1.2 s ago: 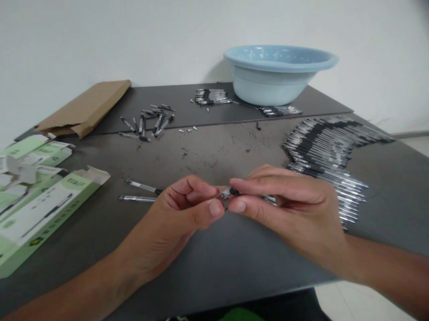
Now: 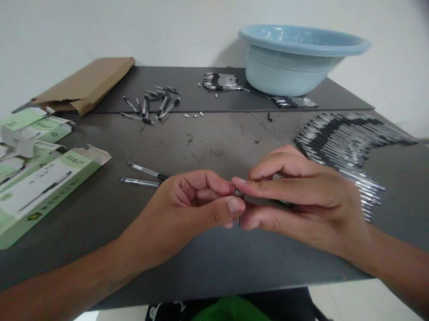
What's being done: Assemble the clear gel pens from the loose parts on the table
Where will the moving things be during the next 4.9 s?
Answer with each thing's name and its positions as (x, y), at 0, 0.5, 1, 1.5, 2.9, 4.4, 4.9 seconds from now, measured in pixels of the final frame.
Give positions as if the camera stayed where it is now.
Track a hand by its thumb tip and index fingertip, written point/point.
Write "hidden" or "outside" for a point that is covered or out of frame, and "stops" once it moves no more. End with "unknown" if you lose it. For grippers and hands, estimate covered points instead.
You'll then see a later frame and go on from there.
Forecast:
clear pen cap with black clip: (239, 197) (237, 194) (238, 199) (239, 204) (235, 176) hidden (201, 179)
left hand: (247, 205)/(240, 205) (244, 202)/(237, 198) (247, 205)/(235, 210) (249, 212)/(238, 216) (244, 197)/(236, 177) unknown
right hand: (241, 224)/(231, 188) (234, 217)/(229, 192) (234, 230)/(225, 198) (243, 213)/(227, 199) (248, 181)/(242, 170) (168, 111)/(166, 112) (169, 112)/(169, 114)

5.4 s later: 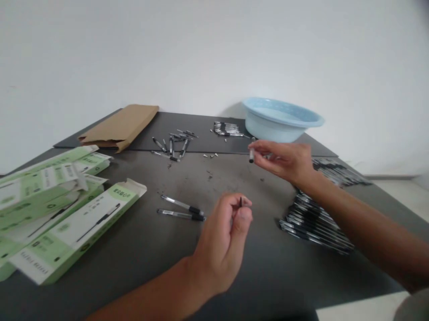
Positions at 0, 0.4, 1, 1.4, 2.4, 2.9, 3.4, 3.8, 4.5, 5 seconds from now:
clear pen cap with black clip: (241, 202) (234, 185) (259, 203) (264, 208) (280, 228) (259, 210) (270, 210) (250, 202) (283, 242) (287, 247)
clear pen barrel with black grip: (251, 153) (258, 218) (267, 205) (269, 207) (268, 236) (249, 201) (258, 203) (242, 199) (267, 222) (271, 225)
black ink refill: (184, 148) (184, 148) (184, 148) (184, 148) (184, 148) (183, 149) (186, 148) (227, 131) (338, 151) (333, 151)
left hand: (244, 210)/(251, 206) (243, 187)/(245, 191) (270, 208)/(268, 203) (273, 214)/(271, 207) (299, 243)/(297, 238) (277, 221)/(277, 201) (283, 223)/(282, 202) (260, 207)/(265, 201) (281, 238)/(286, 235) (290, 245)/(286, 239)
right hand: (256, 153)/(248, 149) (271, 226)/(256, 219) (275, 211)/(267, 209) (272, 214)/(282, 195) (265, 163)/(249, 175) (185, 156)/(192, 157) (189, 155)/(194, 155) (227, 142)/(235, 152) (298, 180)/(291, 185) (295, 185)/(293, 196)

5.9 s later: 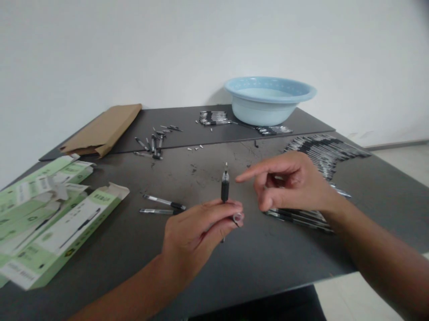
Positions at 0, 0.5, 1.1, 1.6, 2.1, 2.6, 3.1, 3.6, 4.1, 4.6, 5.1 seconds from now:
clear pen cap with black clip: (237, 218) (226, 205) (236, 217) (220, 196) (223, 195) (224, 196) (229, 201) (235, 207) (242, 219) (260, 250) (264, 259)
clear pen barrel with black grip: (225, 205) (221, 209) (224, 228) (211, 207) (212, 207) (215, 204) (220, 208) (225, 214) (230, 215) (244, 232) (247, 237)
silver cone pen tip: hidden hidden hidden (199, 150) (197, 148) (213, 158) (247, 178) (260, 175) (262, 198) (265, 189) (261, 195)
left hand: (230, 218)/(242, 213) (236, 212)/(232, 204) (246, 228)/(242, 220) (223, 200)/(233, 196) (225, 200)/(232, 195) (226, 201)/(230, 196) (232, 206)/(235, 202) (237, 212)/(240, 205) (242, 225)/(248, 218) (259, 252)/(267, 242) (261, 261)/(267, 249)
right hand: (250, 208)/(234, 183) (235, 220)/(218, 192) (247, 179)/(228, 175) (200, 150)/(201, 146) (196, 151)/(199, 149) (239, 156)/(236, 160) (251, 185)/(235, 177) (259, 179)/(250, 176) (265, 199)/(256, 193) (264, 190)/(265, 184) (259, 198)/(258, 192)

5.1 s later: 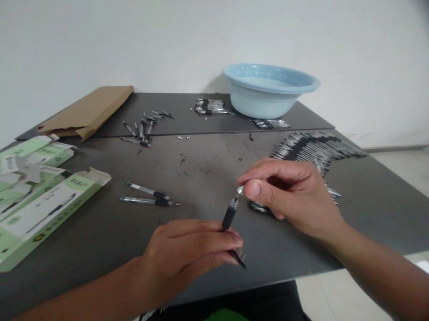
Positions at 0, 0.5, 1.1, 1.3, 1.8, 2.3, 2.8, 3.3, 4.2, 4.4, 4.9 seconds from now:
clear pen cap with black clip: (238, 258) (238, 258) (239, 254) (239, 254) (233, 246) (233, 251) (234, 251) (232, 244) (211, 209) (211, 200) (225, 195)
clear pen barrel with black grip: (223, 234) (224, 232) (223, 232) (224, 231) (219, 226) (217, 229) (218, 229) (217, 224) (203, 208) (202, 207) (203, 216)
silver cone pen tip: (240, 190) (240, 187) (237, 194) (236, 198) (228, 187) (227, 190) (229, 191) (226, 187) (204, 163) (203, 161) (210, 167)
left hand: (234, 260)/(243, 247) (230, 262)/(250, 246) (231, 261)/(251, 245) (231, 260)/(248, 243) (231, 250)/(245, 239) (231, 254)/(244, 243) (233, 251)/(242, 243) (232, 242)/(238, 238) (210, 210)/(220, 209) (214, 207)/(215, 204) (225, 216)/(215, 217)
right hand: (237, 193)/(237, 186) (236, 190)/(238, 185) (234, 196)/(236, 191) (230, 204)/(233, 196) (233, 195)/(211, 189) (224, 199)/(216, 195) (220, 215)/(220, 199) (225, 199)/(214, 190) (230, 210)/(213, 182) (219, 218)/(207, 195) (226, 210)/(218, 197)

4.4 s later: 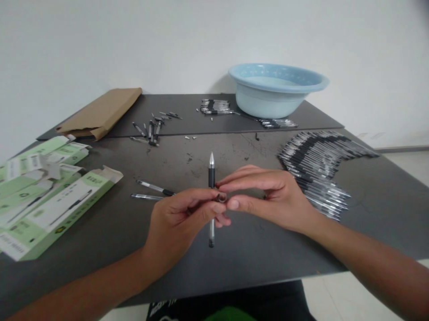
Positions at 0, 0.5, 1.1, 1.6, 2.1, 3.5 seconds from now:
clear pen cap with black clip: (221, 197) (236, 192) (258, 167) (259, 180) (256, 190) (244, 193)
clear pen barrel with black grip: (212, 204) (213, 212) (219, 213) (224, 218) (226, 221) (224, 216)
silver cone pen tip: (212, 160) (219, 166) (230, 178) (241, 191) hidden hidden
left hand: (223, 205)/(225, 201) (234, 213)/(225, 213) (230, 227)/(238, 226) (232, 231)/(244, 232) (237, 238)/(246, 238) (232, 235)/(234, 240)
right hand: (229, 214)/(219, 192) (236, 207)/(229, 194) (260, 182)/(253, 165) (270, 184)/(259, 173) (269, 196)/(257, 186) (227, 231)/(215, 203)

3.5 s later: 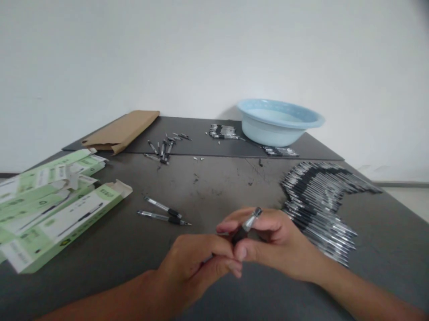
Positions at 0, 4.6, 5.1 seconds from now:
clear pen barrel with black grip: hidden (217, 184) (208, 176)
left hand: (239, 264)/(239, 271) (217, 213)/(219, 201) (209, 202)/(216, 194)
right hand: (234, 260)/(224, 229) (217, 205)/(218, 210) (206, 184)/(211, 182)

